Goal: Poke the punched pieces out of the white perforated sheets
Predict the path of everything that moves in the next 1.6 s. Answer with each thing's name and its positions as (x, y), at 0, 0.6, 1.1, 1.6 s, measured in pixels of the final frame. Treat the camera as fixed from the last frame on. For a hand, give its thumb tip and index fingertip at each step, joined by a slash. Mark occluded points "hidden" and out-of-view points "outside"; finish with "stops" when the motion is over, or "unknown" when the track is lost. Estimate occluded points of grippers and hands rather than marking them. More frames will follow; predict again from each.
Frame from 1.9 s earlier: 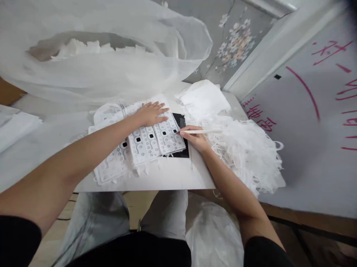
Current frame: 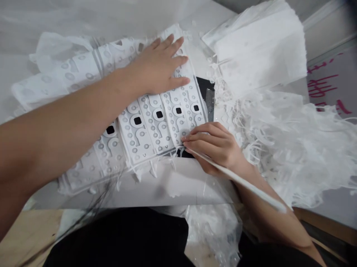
long white poking stick: (232, 176) (243, 178) (231, 181) (234, 174)
left hand: (188, 80)/(190, 60) (195, 114)/(205, 85) (186, 138)/(209, 106) (188, 136)/(209, 109)
right hand: (189, 148)/(184, 149) (196, 141)/(191, 142) (197, 139)/(188, 141) (196, 136)/(191, 135)

